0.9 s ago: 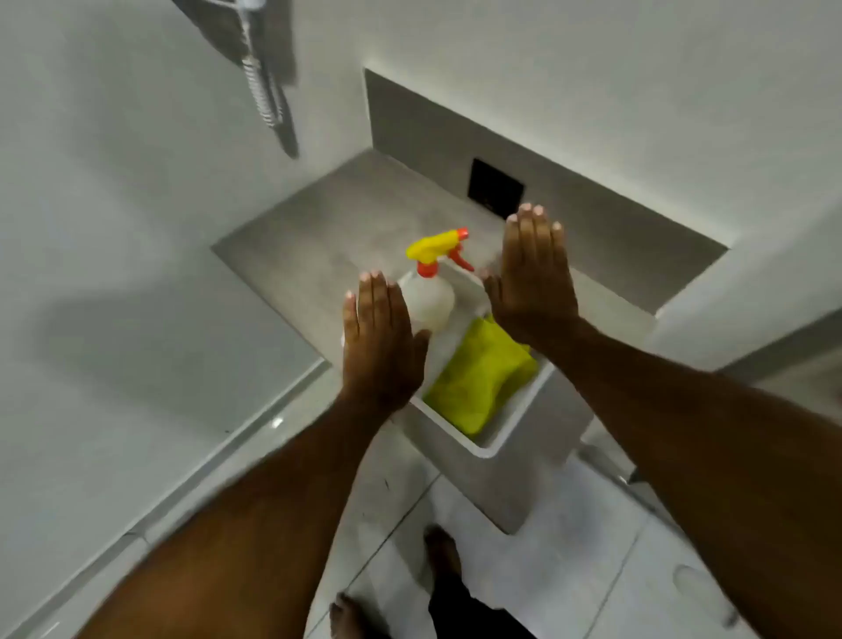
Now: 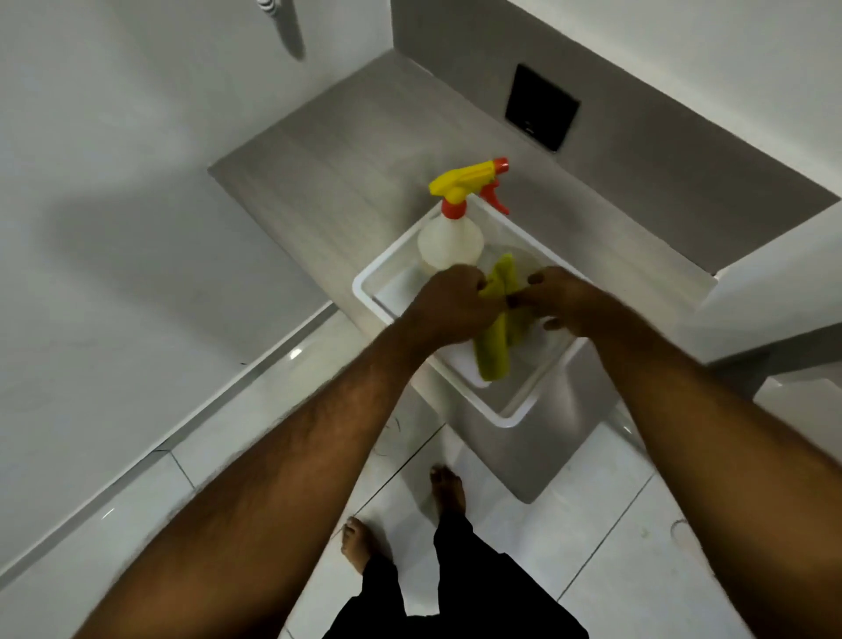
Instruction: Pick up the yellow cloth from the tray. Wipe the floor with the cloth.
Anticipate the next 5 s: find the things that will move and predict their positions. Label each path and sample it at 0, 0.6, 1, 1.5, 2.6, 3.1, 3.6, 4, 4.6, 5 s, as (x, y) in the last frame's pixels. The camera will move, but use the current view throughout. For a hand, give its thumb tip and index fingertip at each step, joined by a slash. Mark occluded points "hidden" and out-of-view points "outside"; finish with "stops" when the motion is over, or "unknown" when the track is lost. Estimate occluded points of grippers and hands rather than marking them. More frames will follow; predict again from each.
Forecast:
yellow cloth: (499, 318) (125, 451) (289, 467) (381, 463) (369, 413) (362, 415) (389, 432) (396, 439) (355, 445) (361, 412)
left hand: (505, 297)/(489, 311) (81, 416)/(72, 437) (253, 472)/(248, 472) (363, 472)/(362, 473) (346, 487)/(315, 442) stops
right hand: (500, 297)/(509, 292) (195, 398)/(200, 382) (321, 446)/(322, 439) (397, 448)/(395, 447) (358, 412)/(355, 394) (350, 416)/(346, 398) (378, 424)/(384, 405) (384, 439)/(388, 418) (343, 453)/(335, 434) (348, 406)/(354, 387)

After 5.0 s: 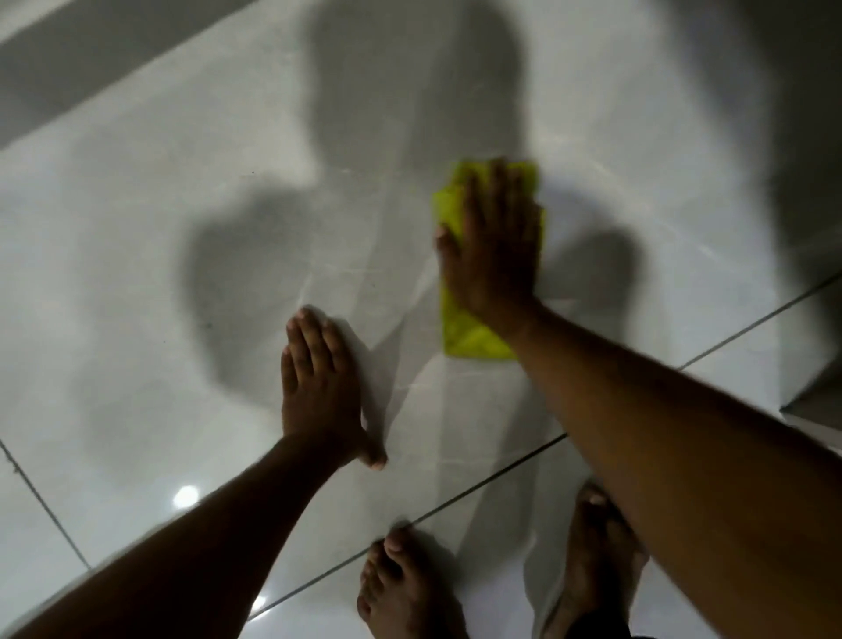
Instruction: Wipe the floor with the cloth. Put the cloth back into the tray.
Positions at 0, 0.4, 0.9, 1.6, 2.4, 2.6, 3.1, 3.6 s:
yellow cloth: (484, 261) (571, 303) (577, 339) (482, 411) hidden hidden hidden hidden
right hand: (438, 233)/(465, 179) (525, 287)/(528, 234) (536, 327)/(543, 272) (523, 460)/(588, 428) unknown

